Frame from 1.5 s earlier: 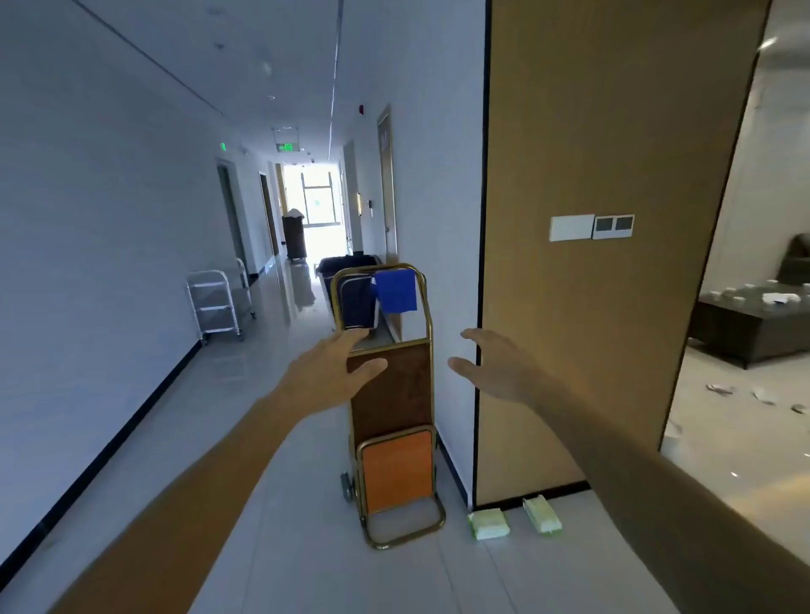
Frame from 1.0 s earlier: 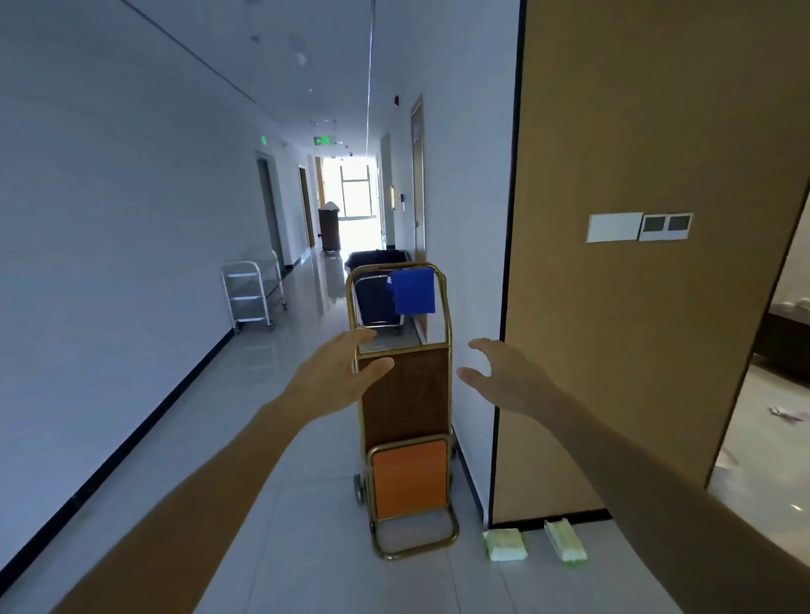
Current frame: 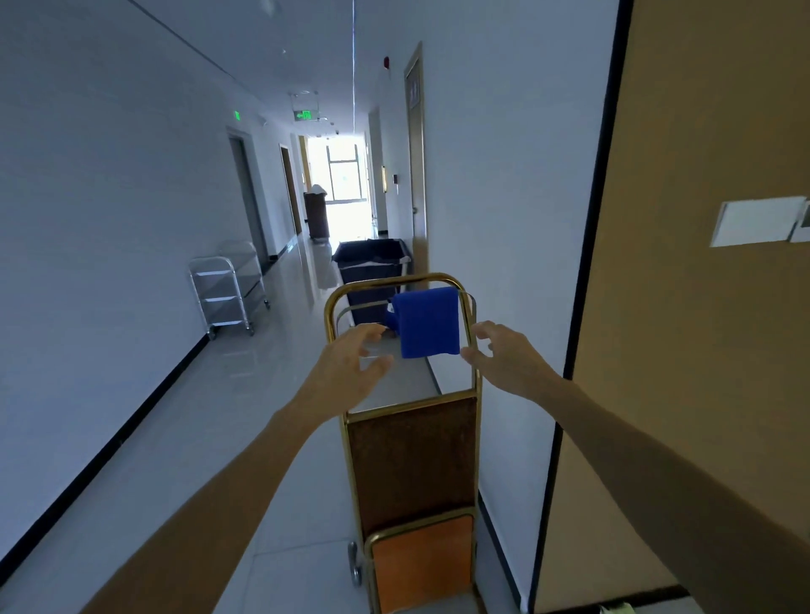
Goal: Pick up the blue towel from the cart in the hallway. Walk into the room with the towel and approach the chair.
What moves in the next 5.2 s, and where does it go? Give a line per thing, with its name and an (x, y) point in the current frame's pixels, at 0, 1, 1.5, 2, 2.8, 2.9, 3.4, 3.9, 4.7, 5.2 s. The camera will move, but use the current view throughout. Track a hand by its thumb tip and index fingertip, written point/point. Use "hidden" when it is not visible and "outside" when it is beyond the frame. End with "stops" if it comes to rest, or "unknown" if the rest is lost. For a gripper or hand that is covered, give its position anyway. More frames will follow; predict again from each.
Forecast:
blue towel: (428, 323) (429, 320) (417, 277) (416, 264) (628, 364) (708, 391) outside hidden hidden hidden
left hand: (390, 355)/(385, 326) (406, 309)/(399, 294) (387, 259)/(386, 258) (388, 221)/(393, 220) (597, 296)/(605, 293) (660, 316)/(669, 312) outside outside unknown
right hand: (462, 348)/(469, 329) (441, 301)/(444, 288) (433, 250)/(436, 250) (438, 230)/(438, 235) (698, 337)/(654, 336) (806, 371)/(743, 363) unknown

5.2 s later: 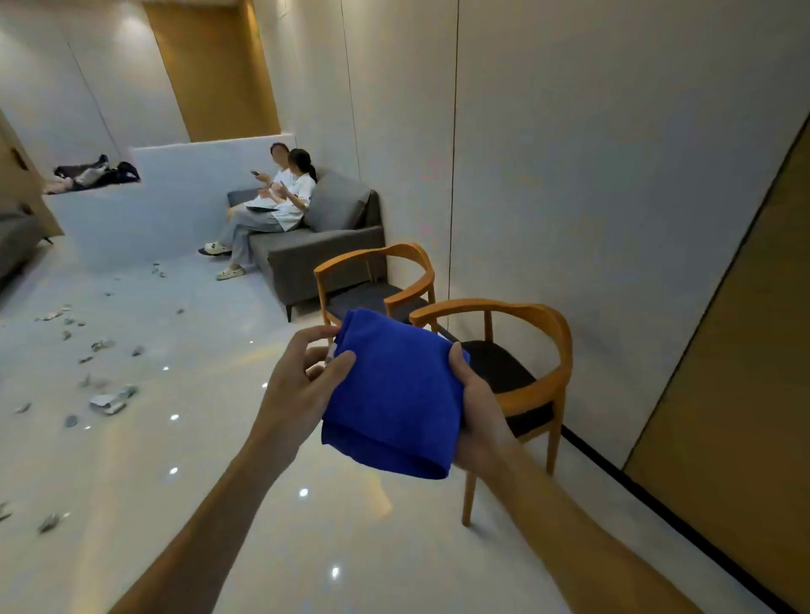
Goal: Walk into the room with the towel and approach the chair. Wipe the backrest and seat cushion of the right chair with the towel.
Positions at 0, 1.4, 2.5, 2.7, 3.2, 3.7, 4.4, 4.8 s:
blue towel: (395, 394) (448, 225) (435, 294) (437, 326) (448, 352) (465, 383) (521, 396) (554, 375)
left hand: (348, 347)/(339, 325) (442, 202)/(445, 196) (437, 274)/(445, 270) (439, 309)/(446, 303) (438, 330)/(446, 325) (459, 366)/(463, 364) (490, 353)/(496, 351) (527, 330)/(536, 323)
right hand: (445, 351)/(416, 364) (465, 218)/(458, 222) (446, 290)/(450, 291) (445, 323)/(451, 323) (448, 346)/(457, 344) (451, 384)/(466, 388) (513, 392)/(538, 382) (544, 369)/(568, 360)

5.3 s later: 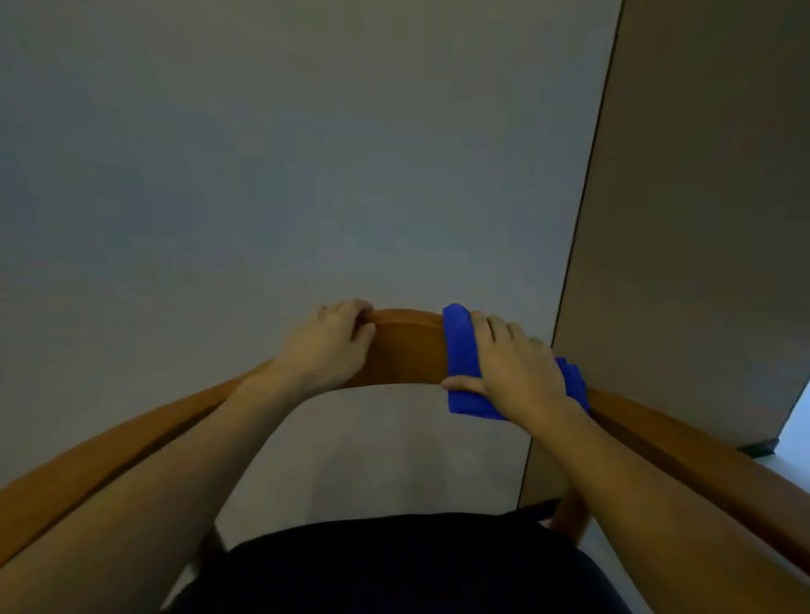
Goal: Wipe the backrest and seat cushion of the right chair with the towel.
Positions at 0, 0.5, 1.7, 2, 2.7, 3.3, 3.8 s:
blue towel: (494, 365) (377, 346) hidden hidden outside (180, 443) (306, 369)
left hand: (372, 322)/(371, 307) (277, 308)/(283, 294) unknown
right hand: (438, 382)/(474, 313) (305, 362)/(336, 321) unknown

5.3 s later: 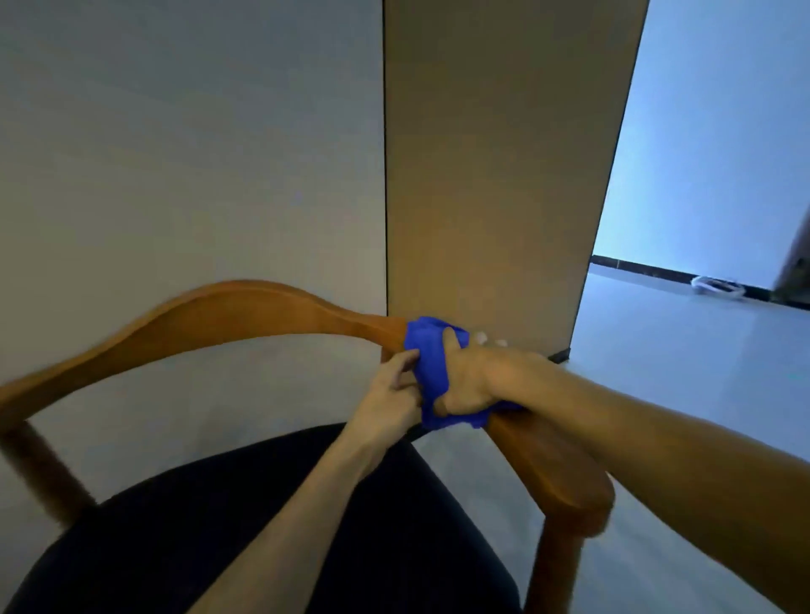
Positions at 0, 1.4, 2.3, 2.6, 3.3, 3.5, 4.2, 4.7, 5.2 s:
blue towel: (445, 373) outside outside outside outside outside outside outside (401, 486)
left hand: (414, 391)/(421, 353) outside outside/(400, 587) outside outside outside outside outside outside/(266, 594)
right hand: (433, 406)/(449, 324) outside outside outside outside outside outside outside/(418, 557) (355, 471)/(379, 442)

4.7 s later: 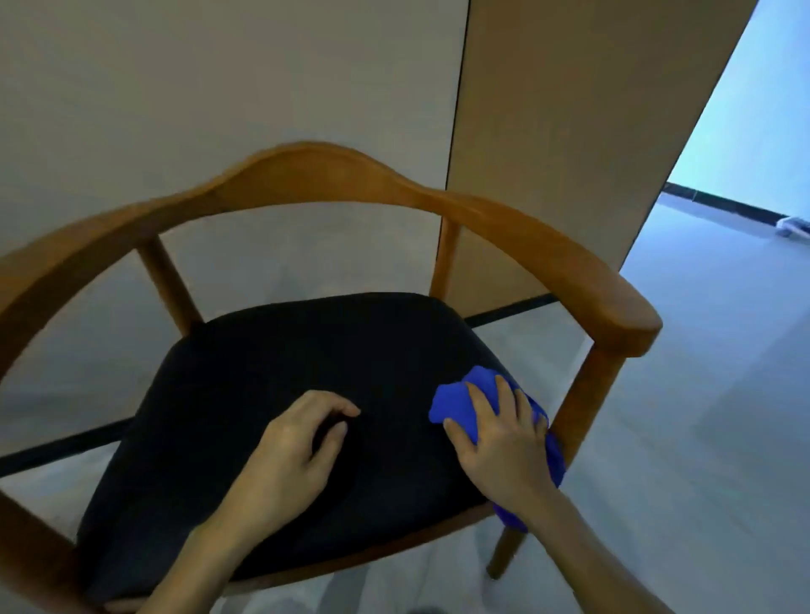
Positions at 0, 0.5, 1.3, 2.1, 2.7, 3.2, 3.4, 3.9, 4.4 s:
blue towel: (496, 437) (452, 340) (334, 309) (205, 357) (193, 518) (248, 386) (271, 335) (285, 312) (293, 368)
left hand: (347, 427)/(365, 411) (339, 398)/(353, 377) (282, 373)/(285, 350) (161, 352)/(169, 332) (159, 359)/(167, 335) (168, 365)/(177, 341) (174, 367)/(183, 346) (179, 373)/(187, 353) (222, 387)/(230, 364)
right hand: (448, 417)/(467, 382) (415, 321)/(435, 305) (292, 304)/(305, 288) (147, 398)/(142, 391) (142, 598)/(94, 576) (210, 413)/(192, 382) (231, 347)/(227, 322) (243, 303)/(260, 293) (250, 389)/(254, 378)

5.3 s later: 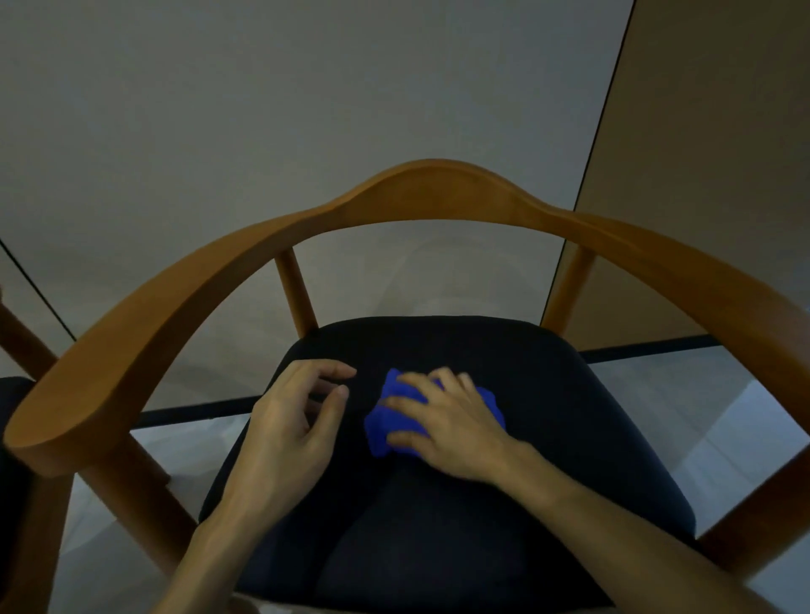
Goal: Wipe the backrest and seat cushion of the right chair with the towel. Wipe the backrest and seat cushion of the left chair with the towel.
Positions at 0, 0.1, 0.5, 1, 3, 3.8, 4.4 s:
blue towel: (428, 414) (429, 384) (447, 325) (491, 347) outside outside hidden
left hand: (345, 395)/(358, 371) (349, 387)/(362, 363) (348, 360)/(361, 343) (414, 377)/(426, 360) outside unknown
right hand: (391, 435)/(382, 395) (393, 388)/(392, 358) (414, 314)/(427, 302) (460, 337)/(471, 322) (527, 551)/(423, 557) outside unknown

